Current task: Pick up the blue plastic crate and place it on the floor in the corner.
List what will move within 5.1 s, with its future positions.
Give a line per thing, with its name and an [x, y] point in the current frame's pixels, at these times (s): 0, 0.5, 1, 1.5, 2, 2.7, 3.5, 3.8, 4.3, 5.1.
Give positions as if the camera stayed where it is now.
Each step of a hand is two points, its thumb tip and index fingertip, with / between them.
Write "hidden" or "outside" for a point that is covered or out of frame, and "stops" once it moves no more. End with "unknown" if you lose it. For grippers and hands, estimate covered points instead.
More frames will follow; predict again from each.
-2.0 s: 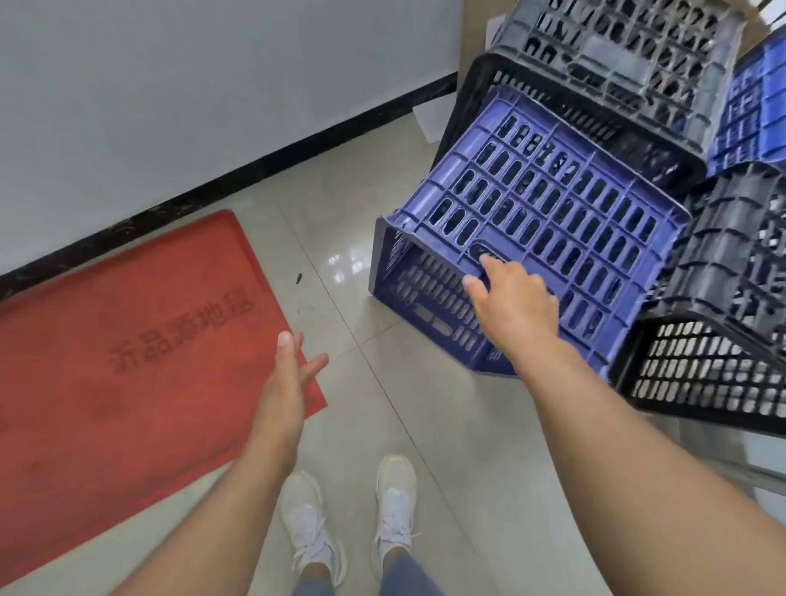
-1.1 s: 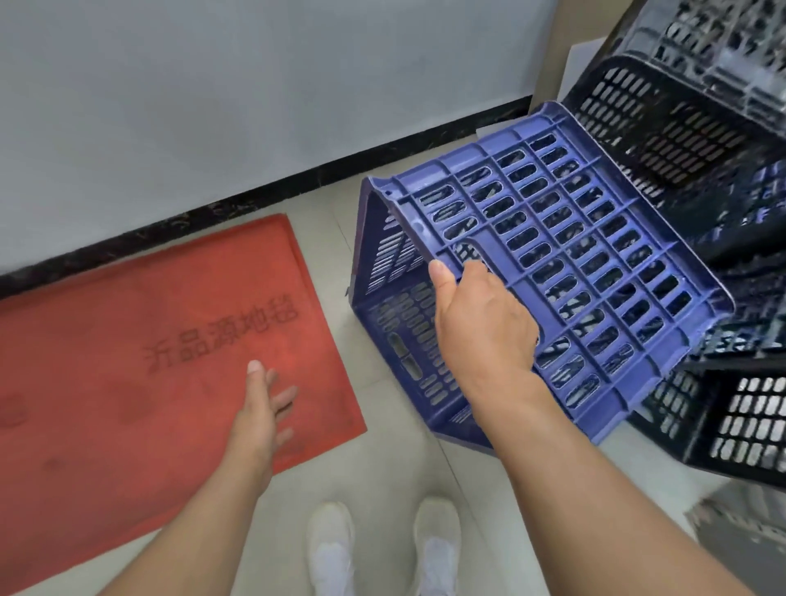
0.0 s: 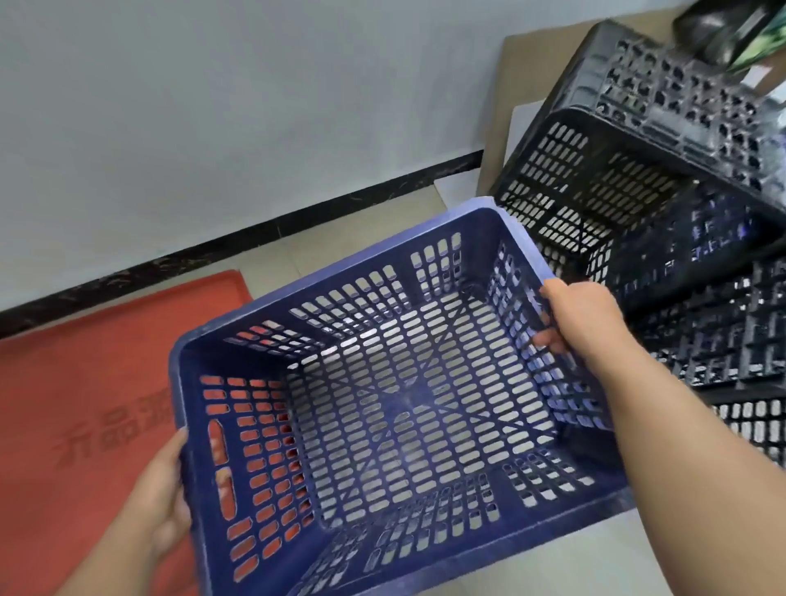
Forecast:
dark blue plastic crate: [399, 412] [387, 416] [237, 494] outside hidden hidden outside outside outside outside
left hand: [194, 427]/[227, 432] [70, 447]/[144, 453] outside unknown
right hand: [543, 294]/[540, 317] [605, 258]/[598, 282] [534, 212]/[511, 269] outside unknown

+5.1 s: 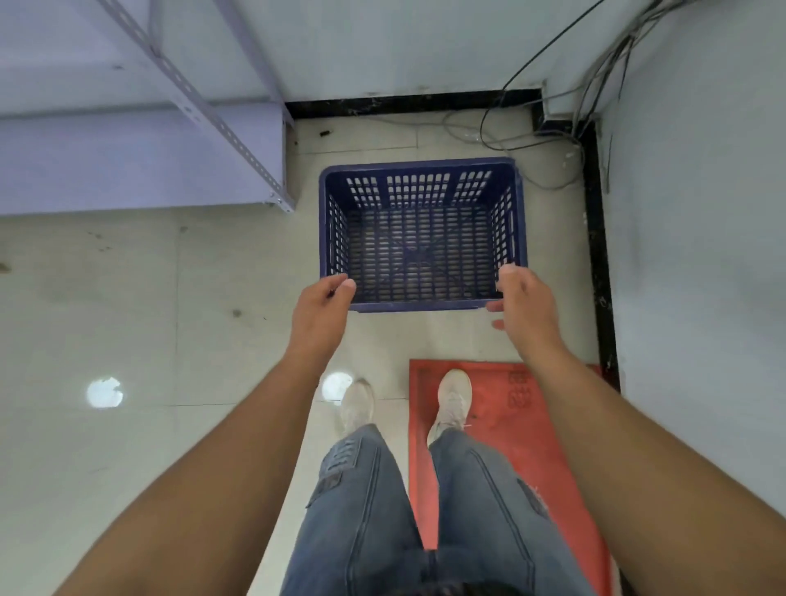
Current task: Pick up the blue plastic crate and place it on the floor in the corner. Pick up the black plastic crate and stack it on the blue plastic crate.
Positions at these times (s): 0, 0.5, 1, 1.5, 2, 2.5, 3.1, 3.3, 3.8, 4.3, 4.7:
left hand: [348, 280]/[352, 275] [329, 341]/[328, 278] outside/[535, 560] outside outside outside outside outside outside outside outside
right hand: [506, 265]/[491, 272] [528, 415]/[577, 378] outside outside outside outside outside outside outside outside outside

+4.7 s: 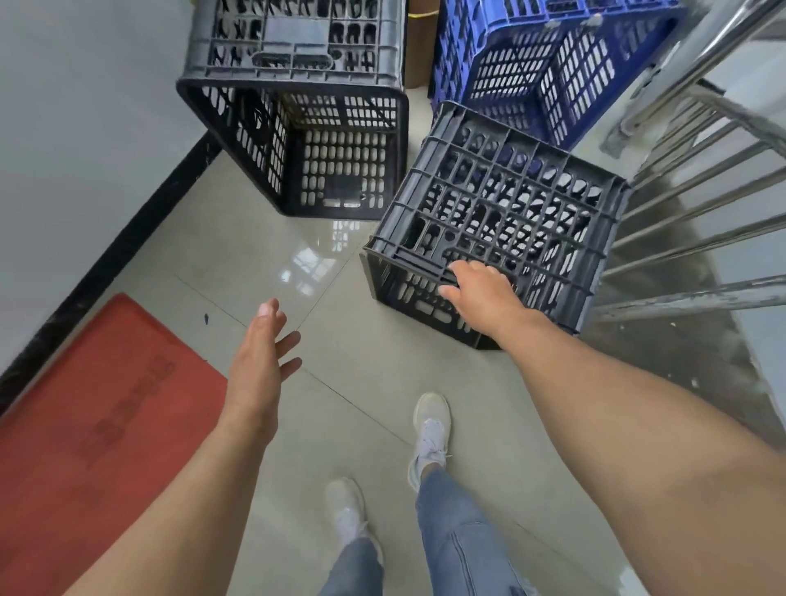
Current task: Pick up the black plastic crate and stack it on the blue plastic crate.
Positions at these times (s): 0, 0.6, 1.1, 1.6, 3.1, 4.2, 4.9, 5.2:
black plastic crate: [495, 230] [372, 321] [333, 338] [361, 334] [121, 458] [72, 532] outside outside
left hand: [263, 305]/[274, 295] [104, 486]/[133, 459] [145, 454]/[170, 440] [212, 431]/[245, 428] outside outside outside outside
right hand: [440, 285]/[451, 274] [237, 375]/[269, 360] [294, 292]/[299, 310] [356, 251]/[371, 263] [69, 408]/[77, 419] outside outside outside

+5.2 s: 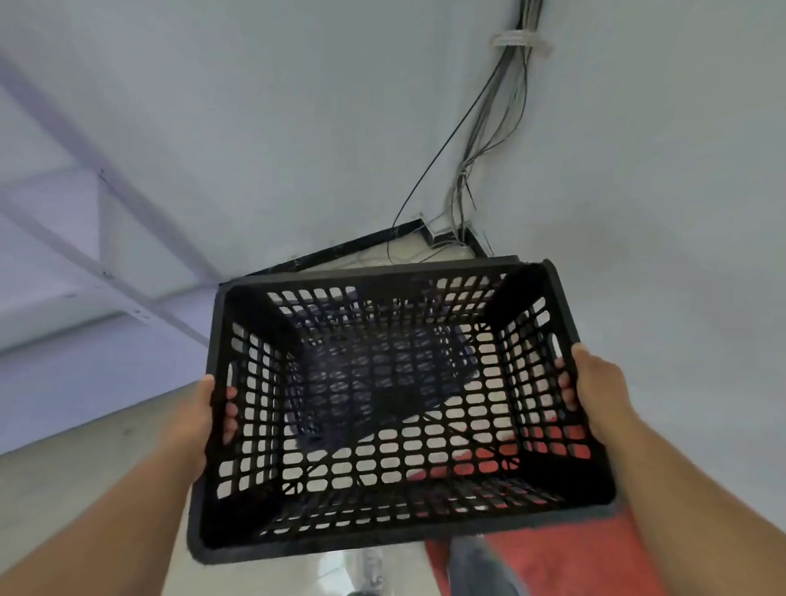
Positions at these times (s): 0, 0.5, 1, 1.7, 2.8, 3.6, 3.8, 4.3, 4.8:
black plastic crate: [395, 406] [365, 346] [369, 343] [374, 353] [372, 354] [373, 337] [369, 323] [361, 314] [361, 314]
left hand: [212, 375]/[238, 393] [207, 332]/[232, 340] [228, 328]/[251, 337] [231, 336]/[255, 345] [231, 331]/[252, 341] [233, 335]/[217, 347] [248, 333]/[250, 345] [281, 397]/[283, 410] [411, 451]/[396, 447]
right hand: [574, 348]/[553, 367] [477, 238]/[466, 256] [461, 241]/[452, 257] [468, 249]/[457, 265] [463, 242]/[455, 260] [462, 244]/[479, 251] [460, 270]/[477, 275] [474, 390]/[478, 411] [611, 531]/[576, 548]

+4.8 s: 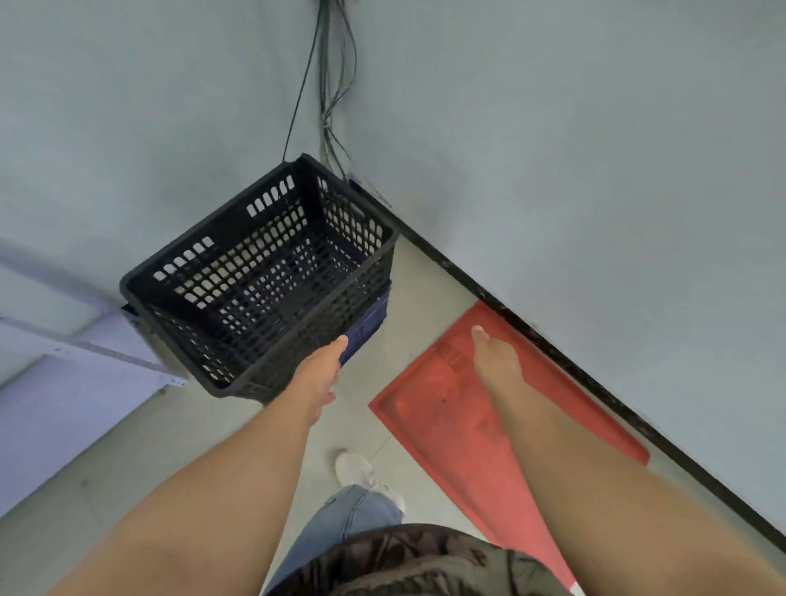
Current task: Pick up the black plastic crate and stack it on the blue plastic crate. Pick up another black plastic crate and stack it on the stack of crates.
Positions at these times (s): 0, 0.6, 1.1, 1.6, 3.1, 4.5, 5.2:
left hand: [344, 336]/[336, 345] [636, 532]/[601, 509] outside outside outside [781, 586]/[760, 579] [714, 549]/[677, 529]
right hand: [482, 328]/[471, 353] outside outside outside outside outside outside

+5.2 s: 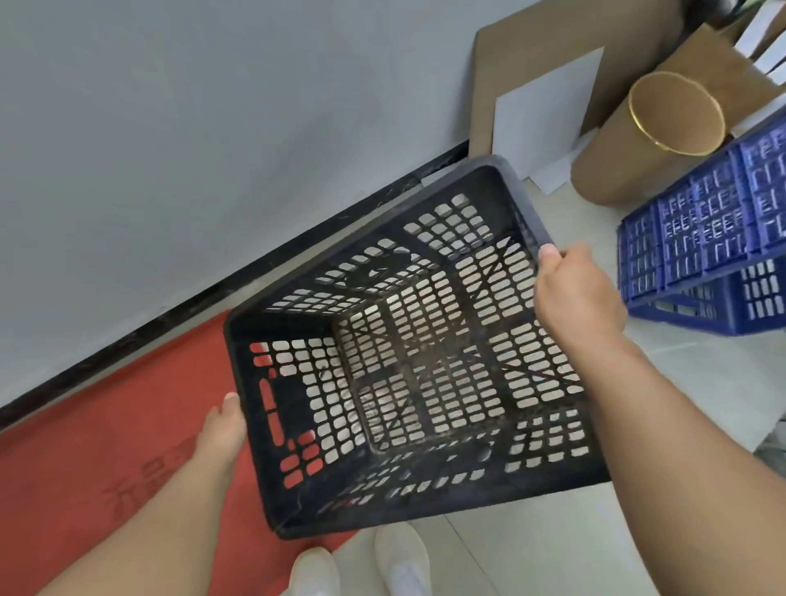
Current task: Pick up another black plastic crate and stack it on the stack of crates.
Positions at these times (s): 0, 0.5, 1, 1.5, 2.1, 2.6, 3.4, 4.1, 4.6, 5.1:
dusty black plastic crate: [418, 362] [412, 387] [224, 490] outside outside outside hidden hidden hidden hidden
left hand: [228, 390]/[221, 406] [227, 375]/[262, 397] outside/[22, 541] outside outside outside unknown
right hand: [553, 239]/[558, 258] [563, 287]/[545, 312] [407, 363]/[399, 376] [222, 409]/[222, 424] [205, 418]/[204, 438] [203, 418]/[194, 445] outside unknown

